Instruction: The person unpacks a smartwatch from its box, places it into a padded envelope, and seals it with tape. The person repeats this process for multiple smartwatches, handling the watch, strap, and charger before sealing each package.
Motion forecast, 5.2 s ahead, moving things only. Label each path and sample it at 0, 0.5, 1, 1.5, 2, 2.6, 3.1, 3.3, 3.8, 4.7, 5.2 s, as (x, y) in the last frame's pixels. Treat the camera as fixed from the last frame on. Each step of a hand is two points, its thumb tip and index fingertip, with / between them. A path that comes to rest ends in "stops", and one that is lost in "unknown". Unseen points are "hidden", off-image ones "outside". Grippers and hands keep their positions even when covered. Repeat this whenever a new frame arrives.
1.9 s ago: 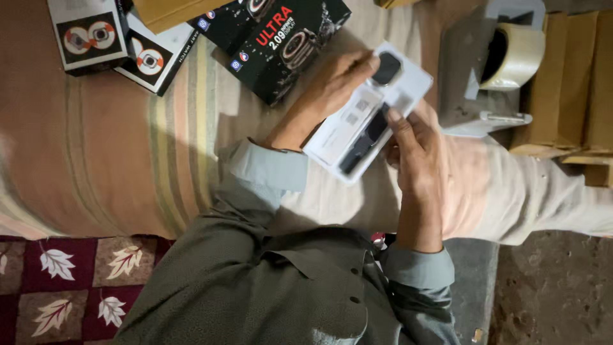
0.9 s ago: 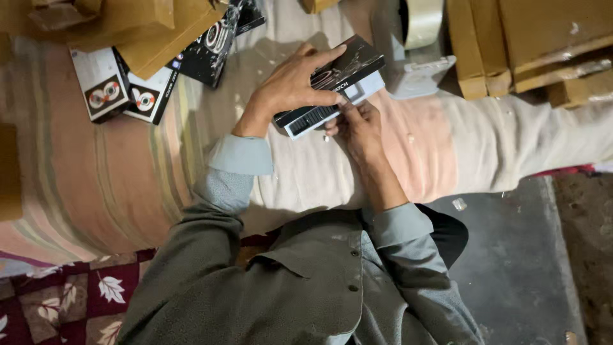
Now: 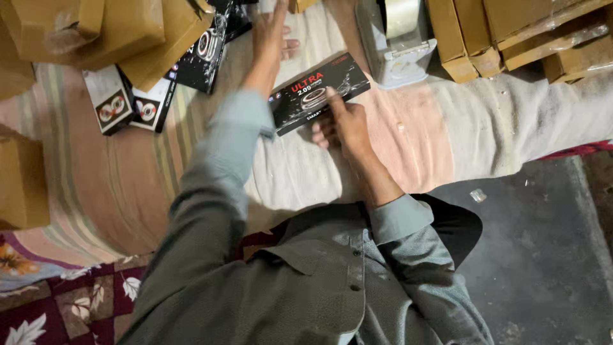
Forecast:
black ULTRA smartwatch box: (316, 92) (313, 84) (309, 115) (309, 115) (309, 115) (309, 115) (294, 103) (317, 110) (371, 64) (343, 65) (238, 70)
yellow-brown cardboard mailer box: (303, 5) (305, 5) (308, 84) (281, 76) (276, 75) (272, 64) (265, 52) (260, 53) (272, 66) (308, 96) (282, 84)
left hand: (283, 5)/(281, 21) (295, 7)/(284, 2) (261, 100)/(260, 85) (316, 98)/(318, 65) (318, 86)/(316, 58) (309, 57)/(299, 57) (246, 38)/(247, 50) (238, 26)/(245, 25) (296, 37)/(295, 34) (289, 30)/(301, 50) (234, 39)/(241, 40)
right hand: (329, 91)/(319, 119) (341, 94)/(319, 117) (348, 99)/(330, 91) (345, 102)/(341, 94) (333, 86)/(339, 56) (331, 90)/(330, 63) (318, 95)/(346, 80) (361, 106)/(367, 95) (422, 98)/(434, 82) (416, 59)/(429, 33) (296, 88)/(333, 48)

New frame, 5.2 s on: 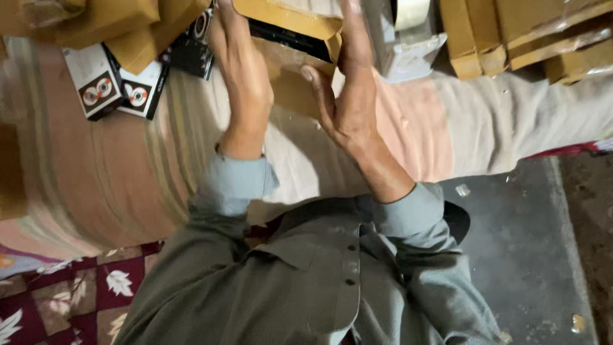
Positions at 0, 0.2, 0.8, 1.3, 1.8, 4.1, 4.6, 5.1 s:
black ULTRA smartwatch box: (290, 40) (309, 41) (307, 50) (312, 64) hidden hidden hidden hidden
yellow-brown cardboard mailer box: (292, 62) (315, 77) (315, 83) (323, 86) (318, 88) hidden (303, 60) (297, 90)
strip of clear tape: hidden hidden hidden hidden hidden (410, 51) (419, 71) (377, 103)
left hand: (238, 7)/(245, 10) (277, 36)/(261, 20) (280, 43)/(285, 37) (292, 47)/(291, 22) (293, 47)/(294, 40) unknown
right hand: (309, 66)/(356, 20) (329, 67)/(365, 36) (332, 72)/(342, 35) (366, 57)/(366, 32) (350, 83)/(337, 58) (421, 53)/(423, 68) (419, 69)/(420, 84) (384, 109)/(381, 110)

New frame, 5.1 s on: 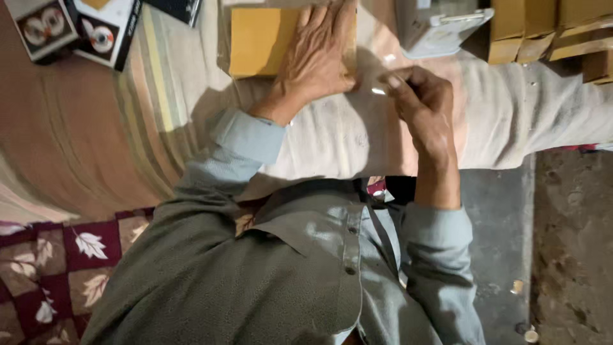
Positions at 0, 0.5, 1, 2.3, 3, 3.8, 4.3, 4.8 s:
yellow-brown cardboard mailer box: (292, 43) (282, 41) (282, 44) outside outside (284, 19) (301, 22) (303, 26)
strip of clear tape: (381, 72) (337, 44) (338, 47) outside hidden hidden hidden hidden
left hand: (348, 75)/(349, 0) (343, 79)/(305, 1) (342, 89)/(309, 2) outside outside outside outside (295, 65)/outside
right hand: (389, 79)/(384, 81) (358, 38)/outside (341, 43)/outside outside outside outside/(339, 12) outside (312, 65)/(347, 2)

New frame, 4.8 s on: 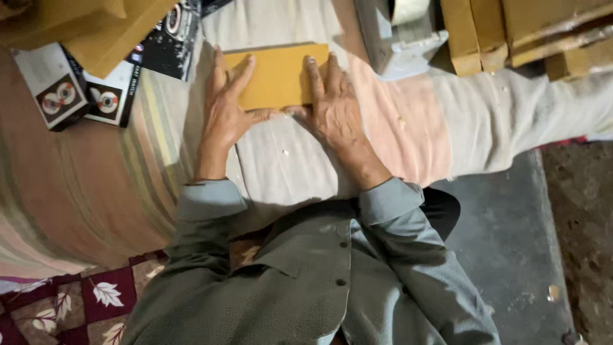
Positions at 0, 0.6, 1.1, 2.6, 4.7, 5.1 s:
left hand: (273, 111)/(249, 53) (277, 121)/(255, 48) (274, 117)/(248, 54) (229, 88)/(226, 83) (104, 113)/(28, 99) (130, 119)/(67, 100)
right hand: (289, 110)/(313, 54) (257, 108)/(267, 45) (287, 115)/(284, 52) (463, 98)/(485, 82) (294, 145)/(294, 142) (295, 143)/(296, 142)

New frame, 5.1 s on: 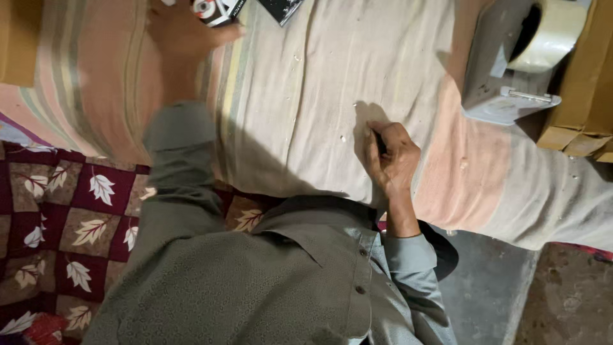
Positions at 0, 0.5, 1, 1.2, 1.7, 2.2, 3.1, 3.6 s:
white-backed smartwatch box: (216, 11) (312, 31) (340, 41) (350, 44) (410, 112) (406, 98) (411, 105) (411, 100)
black smartwatch box lid: hidden hidden hidden hidden (394, 101) (399, 93) (391, 81) (394, 86)
left hand: (224, 34)/outside (343, 100)/(324, 49) unknown
right hand: (370, 130)/(372, 129) (378, 134)/(379, 127) (379, 139)/(381, 132) (383, 139)/(385, 134) (403, 132)/(424, 111) (409, 120)/(402, 108) (422, 108)/(414, 94) (411, 104)/(425, 85)

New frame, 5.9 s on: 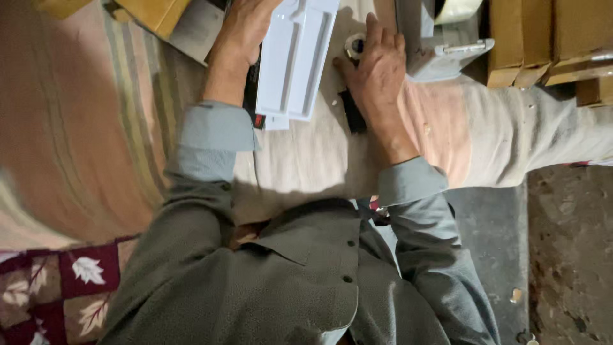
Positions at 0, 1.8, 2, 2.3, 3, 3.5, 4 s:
white plastic tray: (295, 56) hidden hidden (301, 67) stops
silver smartwatch body: (356, 46) (390, 79) (391, 80) (380, 77) (338, 85) (352, 77) (358, 78)
right hand: (339, 62)/(372, 18) (436, 55)/(376, 61) (438, 58)/(375, 62) (427, 56)/(361, 59) (348, 75)/(345, 68) (353, 78)/(376, 49) (353, 78)/(386, 49)

